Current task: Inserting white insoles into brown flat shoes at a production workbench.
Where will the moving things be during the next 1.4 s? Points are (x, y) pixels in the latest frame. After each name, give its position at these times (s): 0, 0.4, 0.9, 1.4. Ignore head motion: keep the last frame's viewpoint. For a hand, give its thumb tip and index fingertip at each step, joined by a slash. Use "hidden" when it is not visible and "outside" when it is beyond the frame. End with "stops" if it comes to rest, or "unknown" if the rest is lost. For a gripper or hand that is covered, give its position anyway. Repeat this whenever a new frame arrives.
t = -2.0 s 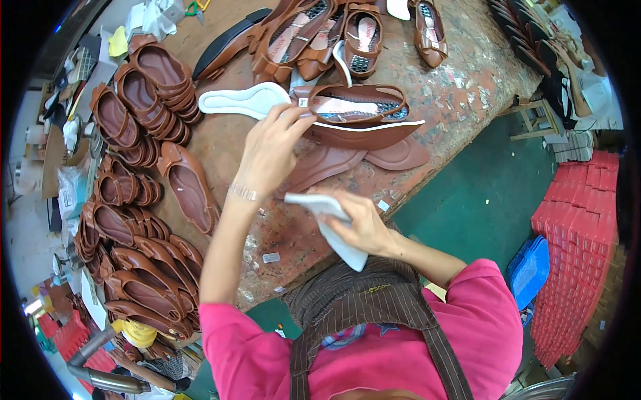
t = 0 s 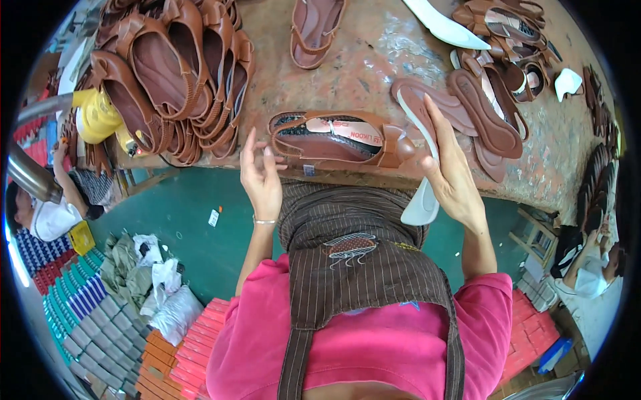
brown slingback flat shoe: (340, 140) (320, 134) (316, 129) (321, 131)
white insole with brown top: (428, 155) (354, 139) (341, 139) (348, 138)
left hand: (270, 147)/(257, 128) (289, 133)/(275, 115) (293, 130)/(282, 119) (283, 117)/(283, 118)
right hand: (406, 164)/(421, 101) (339, 147)/(327, 127) (318, 140)/(310, 126) (317, 153)/(298, 134)

